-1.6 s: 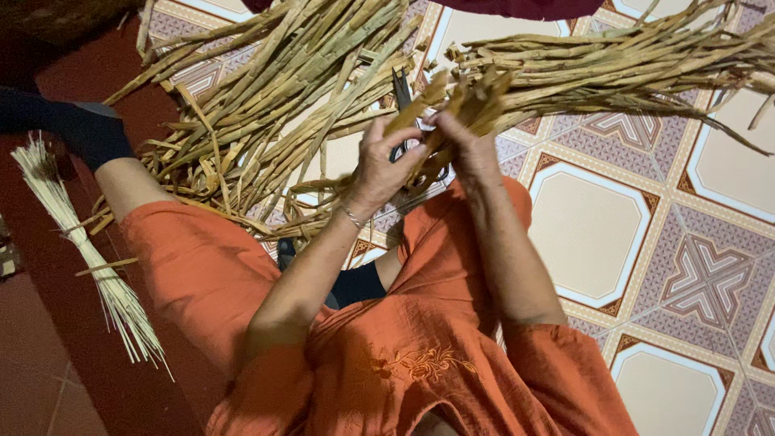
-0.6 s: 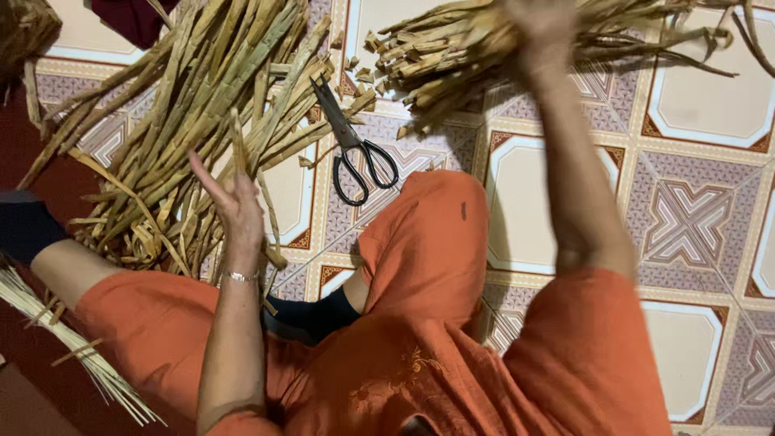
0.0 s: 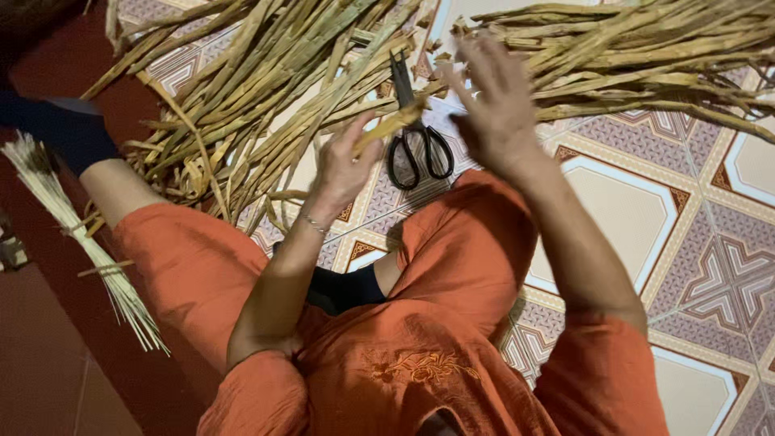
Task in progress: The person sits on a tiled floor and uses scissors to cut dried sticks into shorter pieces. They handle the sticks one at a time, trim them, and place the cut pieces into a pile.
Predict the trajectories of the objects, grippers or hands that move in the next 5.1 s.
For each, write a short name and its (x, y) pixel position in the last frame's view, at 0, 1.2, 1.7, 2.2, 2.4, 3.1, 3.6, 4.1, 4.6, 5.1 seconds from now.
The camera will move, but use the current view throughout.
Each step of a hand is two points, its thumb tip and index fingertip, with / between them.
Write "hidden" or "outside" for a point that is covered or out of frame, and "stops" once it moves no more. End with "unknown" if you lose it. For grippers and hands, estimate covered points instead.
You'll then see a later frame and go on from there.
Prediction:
single long dried stalk: (369, 136) (343, 144) (352, 155) (341, 153) (356, 156) (335, 161) (350, 170) (354, 161) (361, 153) (333, 162)
left hand: (377, 141)/(371, 110) (346, 151)/(349, 159) (351, 154)/(350, 159) (348, 158)/(347, 147) (343, 156)/(348, 143) (339, 166)/(339, 168) (358, 169)/(356, 168) (370, 166)/(363, 152) (364, 148)/(364, 145) (335, 165)/(335, 150)
right hand: (447, 118)/(441, 60) (397, 152)/(397, 146) (400, 157)/(401, 167) (383, 164)/(377, 152) (383, 163)/(383, 163) (371, 165)/(361, 148) (375, 153)/(371, 153) (374, 151)/(376, 146) (379, 152)/(381, 153) (413, 133)/(408, 107)

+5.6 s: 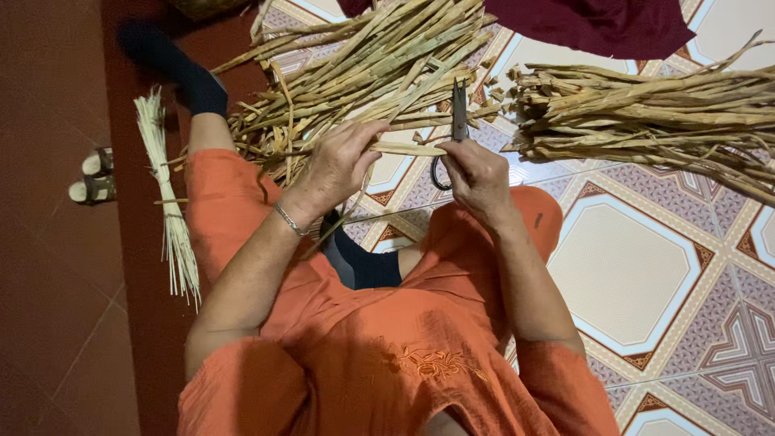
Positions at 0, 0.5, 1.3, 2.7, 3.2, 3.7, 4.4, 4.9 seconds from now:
single long dried stalk: (385, 147) (431, 143) (458, 118) (401, 123) (395, 149) (399, 147) (400, 129) (377, 122)
left hand: (378, 152)/(385, 125) (422, 134)/(418, 139) (447, 116)/(435, 125) (391, 120)/(390, 106) (411, 139)/(411, 129) (410, 137)/(406, 135) (386, 132)/(389, 128) (362, 121)/(361, 118)
right hand: (444, 155)/(439, 145) (472, 171)/(464, 167) (488, 122)/(485, 116) (419, 130)/(419, 125) (419, 128)/(418, 123) (419, 140)/(420, 139) (450, 117)/(455, 114) (454, 130)/(452, 125)

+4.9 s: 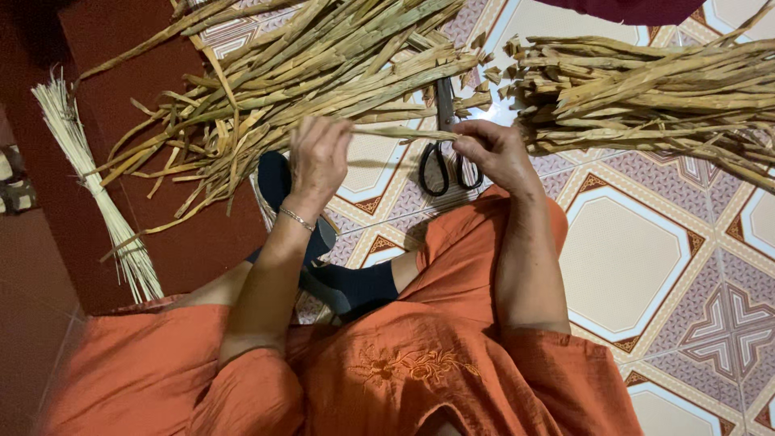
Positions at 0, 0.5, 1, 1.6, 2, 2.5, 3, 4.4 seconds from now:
single long dried stalk: (369, 131) (363, 98) (450, 120) (467, 131) (470, 132) (466, 143) (428, 124) (437, 86)
left hand: (353, 132)/(351, 127) (345, 60)/(377, 57) (441, 140)/(447, 155) (459, 152)/(460, 170) (440, 176)/(445, 195) (417, 211)/(424, 230) (407, 187)/(416, 196) (401, 166)/(405, 159)
right hand: (458, 139)/(455, 132) (436, 149)/(426, 151) (484, 77)/(445, 75) (502, 76)/(480, 86) (517, 62)/(497, 75) unknown

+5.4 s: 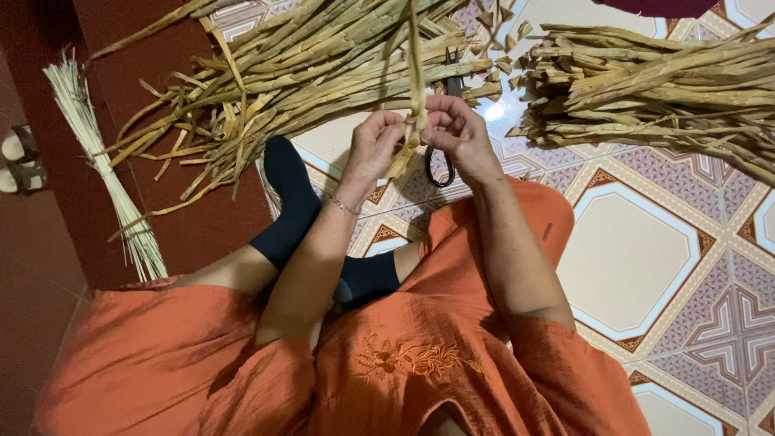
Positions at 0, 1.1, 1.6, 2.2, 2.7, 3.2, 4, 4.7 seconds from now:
black-handled scissors: (448, 131) (448, 131) (448, 131) (448, 131) (448, 131) (448, 131) (461, 112) (492, 103)
single long dried stalk: (417, 79) (453, 103) (534, 96) (742, 122) (696, 64) (696, 64) (696, 64) hidden
handful of long dried stalks: hidden hidden hidden hidden hidden (400, 79) (386, 59) (431, 67)
left hand: (402, 123)/(406, 120) (437, 159)/(447, 166) (441, 183)/(444, 178) (603, 139)/(610, 108) (506, 112)/(508, 104) (411, 82)/(413, 82) (408, 46)/(412, 41) (464, 31)/(466, 37)
right hand: (422, 135)/(424, 107) (455, 94)/(442, 101) (589, 46)/(569, 57) outside (635, 115)/(642, 113) (520, 92)/(514, 86) (460, 137)/(486, 120) (489, 111)/(497, 105)

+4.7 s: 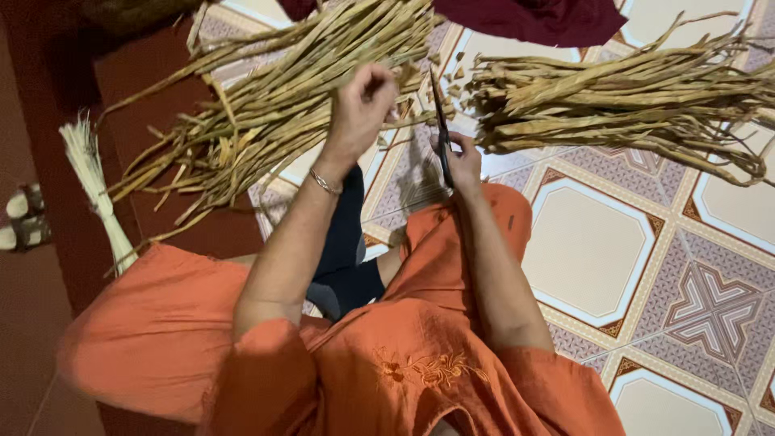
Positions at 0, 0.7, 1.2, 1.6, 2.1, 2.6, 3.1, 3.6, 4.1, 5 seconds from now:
black-handled scissors: (442, 133) (435, 162) (439, 165) (491, 160) (481, 157) (442, 155) (436, 160) (455, 159) (449, 157) (430, 161)
handful of long dried stalks: (369, 103) (392, 143) (408, 151) (406, 134) (417, 126) (397, 132) (400, 139) (344, 126) (364, 139) (385, 136)
left hand: (391, 73)/(394, 78) (423, 125)/(422, 120) (431, 128)/(430, 126) (431, 122)/(425, 115) (447, 119)/(440, 115) (428, 109)/(425, 111) (429, 123)/(427, 128) (364, 83)/(349, 66) (396, 131)/(388, 133) (415, 123)/(411, 126)
right hand: (438, 140)/(446, 134) (429, 184)/(441, 159) (435, 179)/(436, 172) (499, 164)/(468, 158) (478, 166)/(462, 161) (431, 170)/(444, 150) (426, 174)/(436, 163) (459, 161)/(439, 164) (449, 161)/(432, 166) (428, 174)/(423, 176)

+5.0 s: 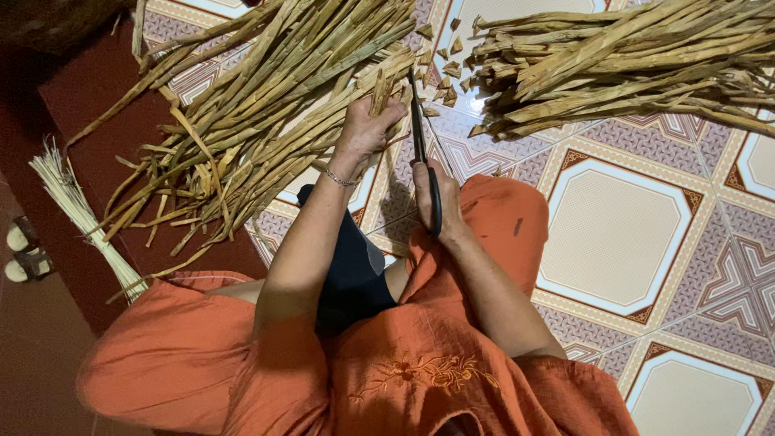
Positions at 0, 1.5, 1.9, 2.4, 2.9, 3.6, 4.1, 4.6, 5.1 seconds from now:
black-handled scissors: (421, 153) (428, 148) (426, 152) (452, 144) (446, 145) (430, 149) (462, 141) (456, 142) (447, 144)
handful of long dried stalks: (369, 127) (375, 126) (376, 130) (346, 110) (351, 117) (372, 120) (338, 96) (356, 97) (362, 105)
left hand: (400, 108)/(398, 111) (403, 103)/(398, 117) (402, 106)/(403, 114) (364, 87)/(365, 72) (376, 106)/(375, 99) (401, 103)/(404, 102) (358, 57)/(362, 52) (381, 91)/(373, 85) (389, 96)/(386, 88)
right hand: (421, 168)/(417, 167) (428, 166)/(423, 154) (428, 163)/(419, 168) (460, 149)/(432, 153) (447, 154)/(429, 162) (429, 163)/(424, 155) (465, 147)/(438, 150) (460, 151)/(437, 150) (447, 153)/(431, 152)

